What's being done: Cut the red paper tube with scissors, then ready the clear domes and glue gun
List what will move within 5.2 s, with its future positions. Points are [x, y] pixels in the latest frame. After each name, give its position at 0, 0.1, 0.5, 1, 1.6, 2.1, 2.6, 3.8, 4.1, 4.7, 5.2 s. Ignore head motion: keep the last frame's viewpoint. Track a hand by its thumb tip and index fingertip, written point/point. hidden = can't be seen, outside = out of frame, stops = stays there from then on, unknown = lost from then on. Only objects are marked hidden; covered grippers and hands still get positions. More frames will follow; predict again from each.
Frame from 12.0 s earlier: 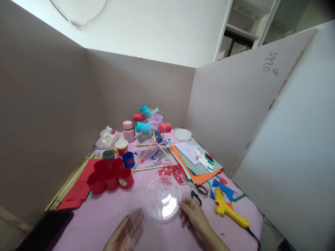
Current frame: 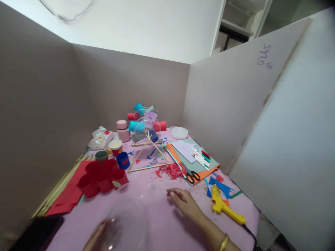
clear plastic dome lid: hidden [131, 230] [139, 221] [147, 212] [149, 200] [146, 194] [154, 179] stops
clear plastic dome lid: hidden hidden [187, 175] [168, 191] [173, 192] [170, 192] [169, 187] [164, 201] [164, 196] [163, 199] [161, 198]
yellow glue gun: [224, 206] [224, 206] [224, 206] [224, 206] [224, 206] [224, 206] [224, 206] [224, 206] [224, 206] [218, 200] [221, 198]
right hand: [171, 192]/[165, 191] [166, 195]/[159, 197] [192, 195]/[188, 185] [184, 184]/[179, 188] [191, 180]/[183, 185] [186, 179]/[180, 186] [188, 177]/[181, 184] [177, 182]/[171, 189] [197, 192]/[195, 189] [228, 213]/[218, 197] [225, 208]/[221, 193]

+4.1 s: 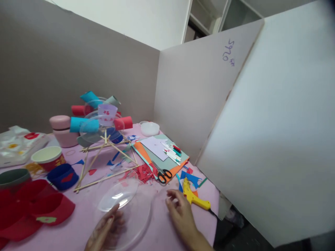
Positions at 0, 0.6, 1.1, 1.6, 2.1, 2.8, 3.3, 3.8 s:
clear plastic dome lid: [127, 218] [126, 224] [123, 222] [130, 223] [131, 221] [131, 221] [131, 221] [124, 238]
yellow glue gun: [193, 197] [189, 196] [192, 194] [189, 195] [190, 204] [221, 193] [208, 205] [163, 211]
left hand: [115, 219]/[114, 210] [114, 225]/[114, 213] [115, 220]/[115, 210] [133, 217]/[121, 200] [185, 197]/[183, 207] [184, 191]/[183, 199] [149, 221]/[145, 204] [114, 243]/[107, 226]
right hand: [169, 198]/[167, 193] [198, 207]/[189, 193] [195, 205]/[192, 190] [195, 208]/[193, 193] [199, 217]/[196, 199] [223, 196]/[213, 193] [200, 212]/[194, 209] [153, 220]/[152, 217]

